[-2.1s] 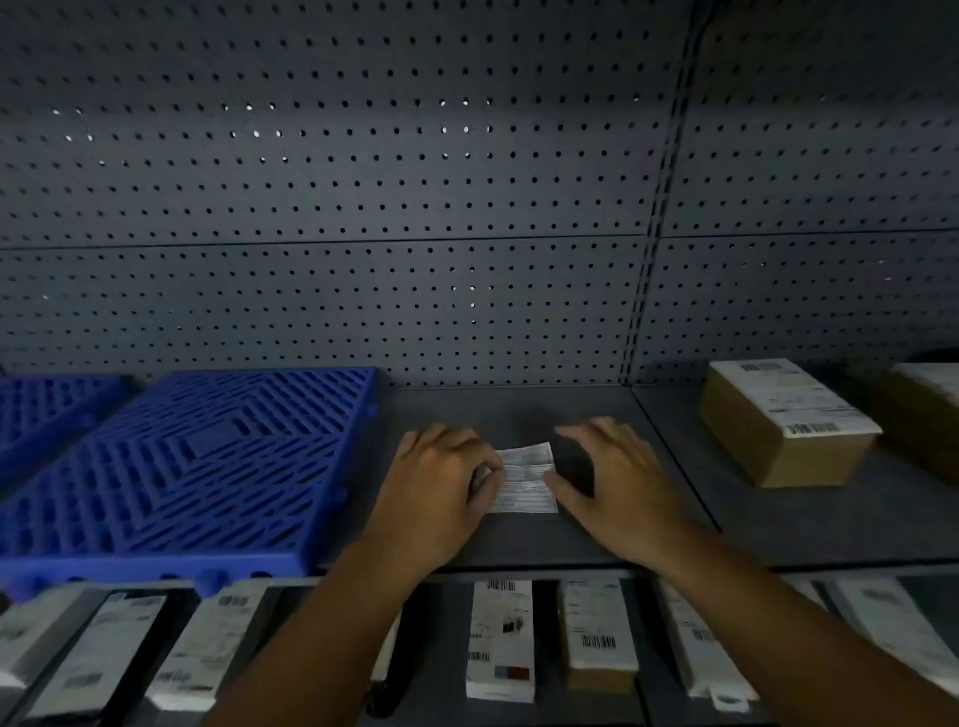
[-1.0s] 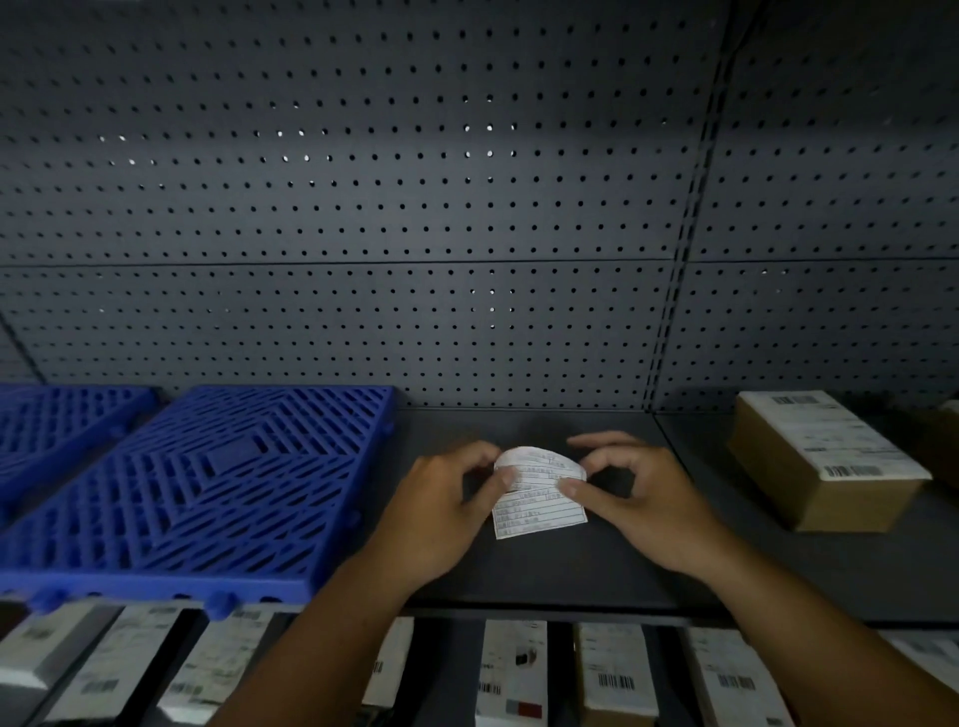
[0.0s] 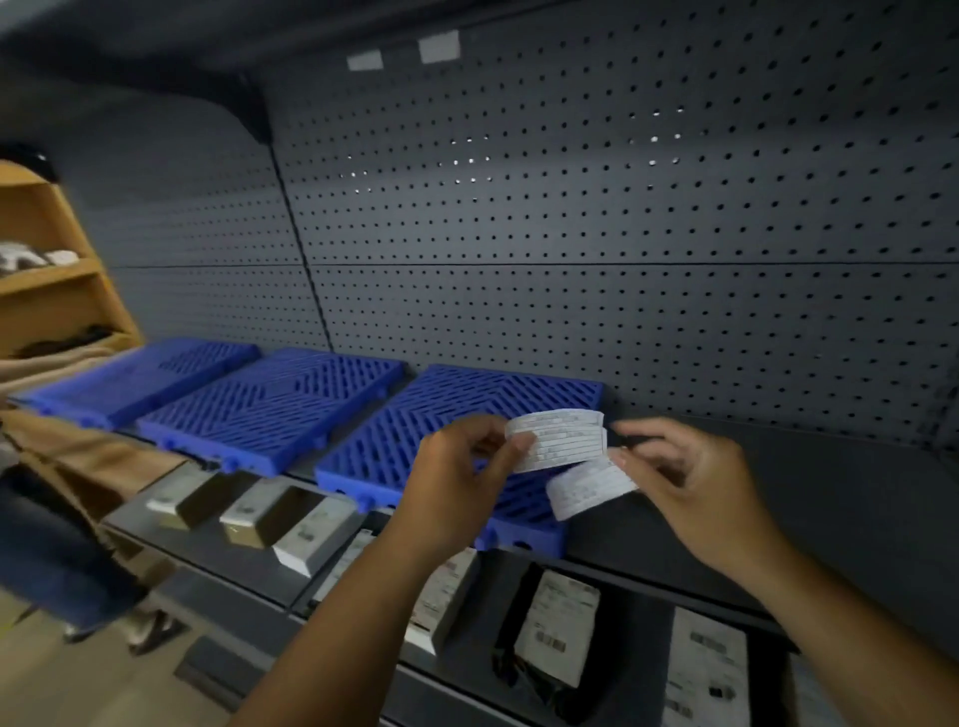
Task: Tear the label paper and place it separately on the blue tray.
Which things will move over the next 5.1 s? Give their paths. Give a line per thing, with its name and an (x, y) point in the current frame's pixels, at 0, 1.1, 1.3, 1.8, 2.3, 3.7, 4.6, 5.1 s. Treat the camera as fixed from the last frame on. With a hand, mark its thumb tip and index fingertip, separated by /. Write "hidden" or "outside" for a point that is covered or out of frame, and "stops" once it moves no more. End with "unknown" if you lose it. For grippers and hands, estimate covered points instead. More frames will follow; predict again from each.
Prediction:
white paper label: (590, 486) (472, 457) (454, 481) stops
white paper label: (557, 444) (413, 412) (421, 415) (422, 421) (320, 398) (196, 425) stops
white paper label: (554, 426) (404, 396) (411, 398) (413, 403) (305, 377) (181, 383) (64, 357) (64, 386)
left hand: (515, 438)/(515, 452) (395, 404)/(380, 428) (398, 405)/(388, 428) (396, 412)/(382, 435) (290, 384)/(300, 400) (178, 383)/(179, 399) (66, 350)/(71, 369) (62, 381)/(75, 391)
right hand: (615, 458)/(611, 441) (498, 439)/(496, 443) (473, 458)/(474, 464) (448, 436)/(457, 433) (356, 401)/(356, 407) (216, 388)/(217, 391) (83, 368)/(79, 372) (81, 394)/(82, 397)

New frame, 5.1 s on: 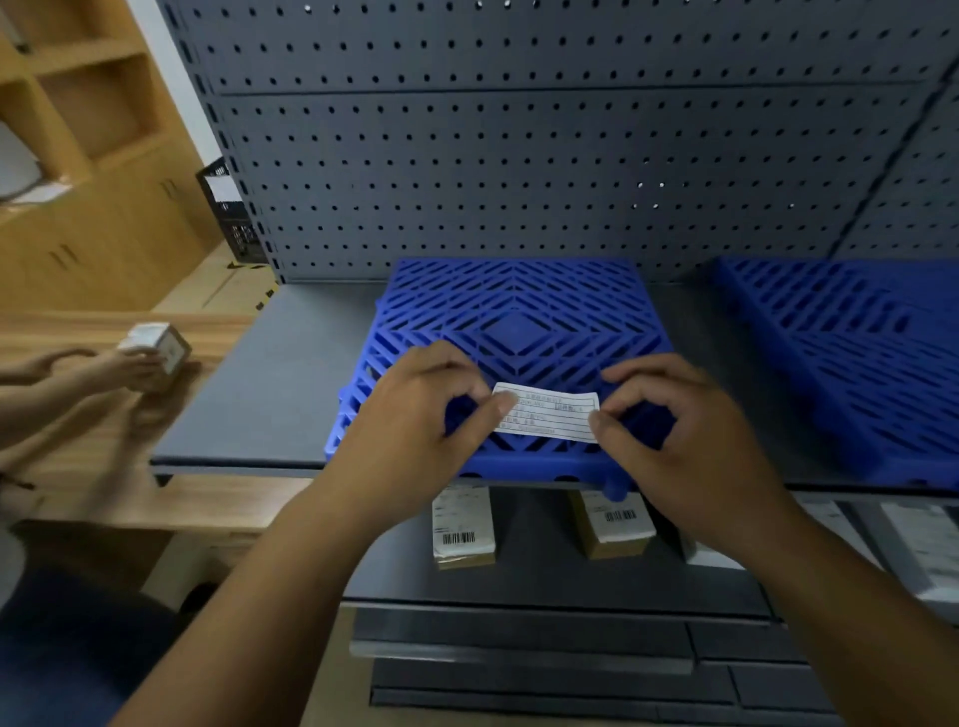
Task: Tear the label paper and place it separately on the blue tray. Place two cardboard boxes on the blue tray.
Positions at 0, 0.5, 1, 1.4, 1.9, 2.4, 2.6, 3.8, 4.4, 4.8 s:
left hand: (508, 401)/(491, 415) (509, 419)/(503, 396) (590, 406)/(585, 375) outside/(916, 353) outside unknown
right hand: (593, 422)/(603, 430) (587, 424)/(596, 391) (679, 403)/(680, 376) outside outside unknown

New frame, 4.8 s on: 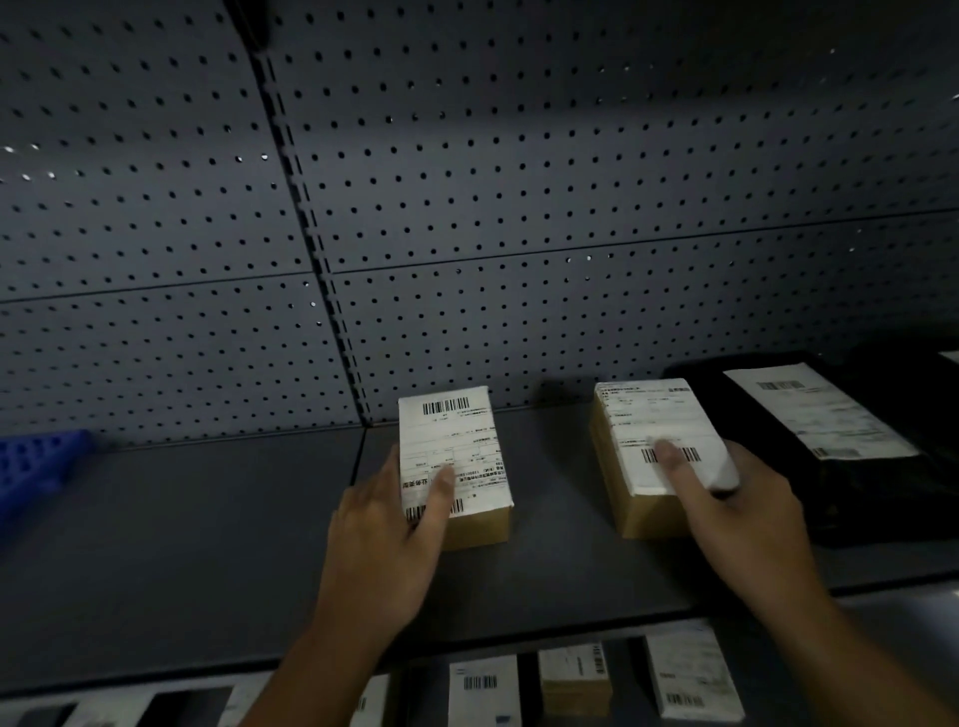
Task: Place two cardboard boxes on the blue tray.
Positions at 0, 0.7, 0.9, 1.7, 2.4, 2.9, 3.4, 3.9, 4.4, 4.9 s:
cardboard box with shipping label: (454, 465) (479, 478) (437, 475) outside outside outside outside outside outside outside
cardboard box with shipping label: (659, 454) (643, 460) (615, 455) outside outside outside outside outside outside outside
left hand: (447, 468)/(439, 454) (456, 487)/(450, 458) (399, 499)/(401, 469) outside outside outside outside outside outside outside
right hand: (666, 445)/(673, 436) (661, 463)/(677, 434) (638, 463)/(646, 432) outside outside outside outside outside outside outside

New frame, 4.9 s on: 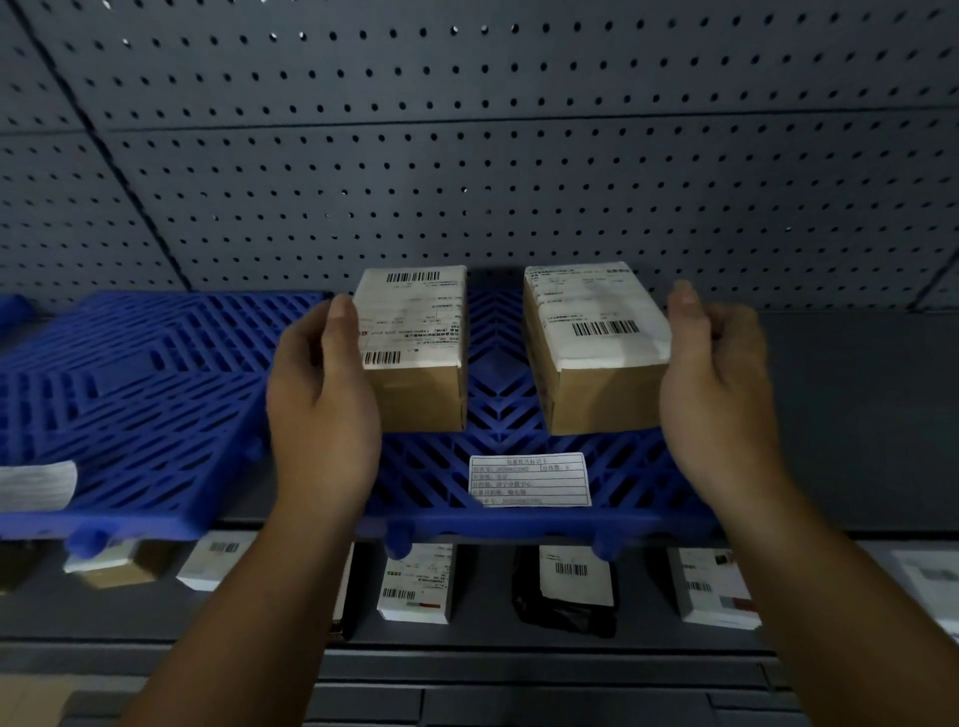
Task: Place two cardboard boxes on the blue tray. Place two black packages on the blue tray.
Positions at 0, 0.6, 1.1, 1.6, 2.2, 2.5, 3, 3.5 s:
left hand: (327, 300)/(348, 294) (508, 366)/(517, 302) outside outside outside outside outside outside
right hand: (690, 287)/(679, 305) (822, 413)/(816, 381) outside outside outside outside outside outside

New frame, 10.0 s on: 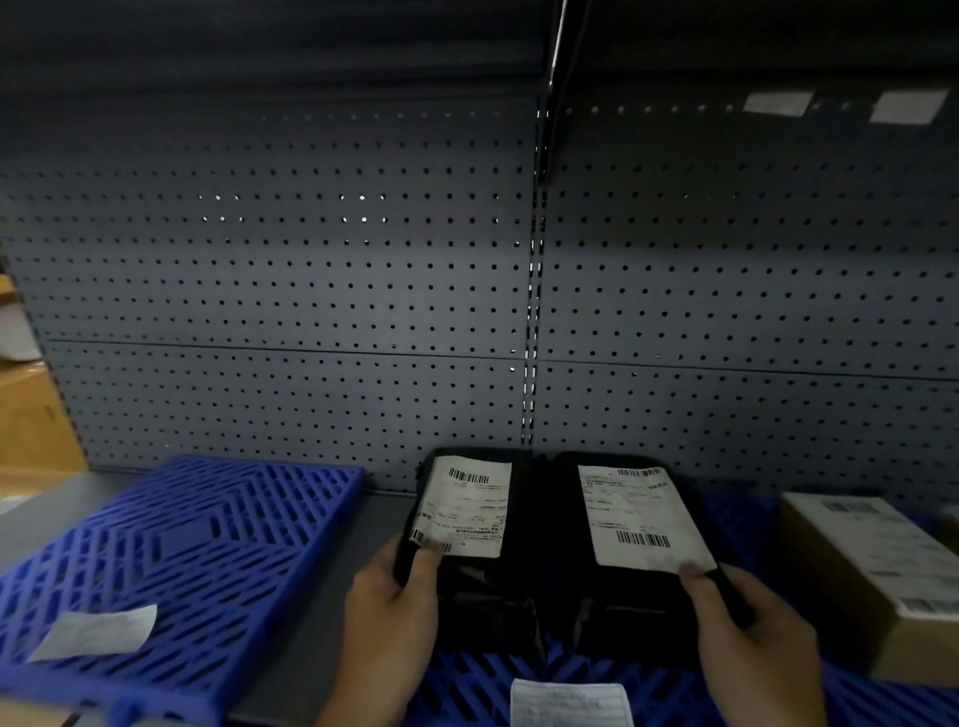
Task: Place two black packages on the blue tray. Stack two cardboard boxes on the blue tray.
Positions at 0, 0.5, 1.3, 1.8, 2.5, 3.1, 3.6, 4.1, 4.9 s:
left hand: (430, 535)/(449, 529) (396, 497)/(382, 464) (176, 681)/(205, 601) outside outside outside outside outside outside
right hand: (683, 560)/(685, 566) (689, 535)/(716, 501) (426, 691)/(468, 607) outside outside outside outside outside outside

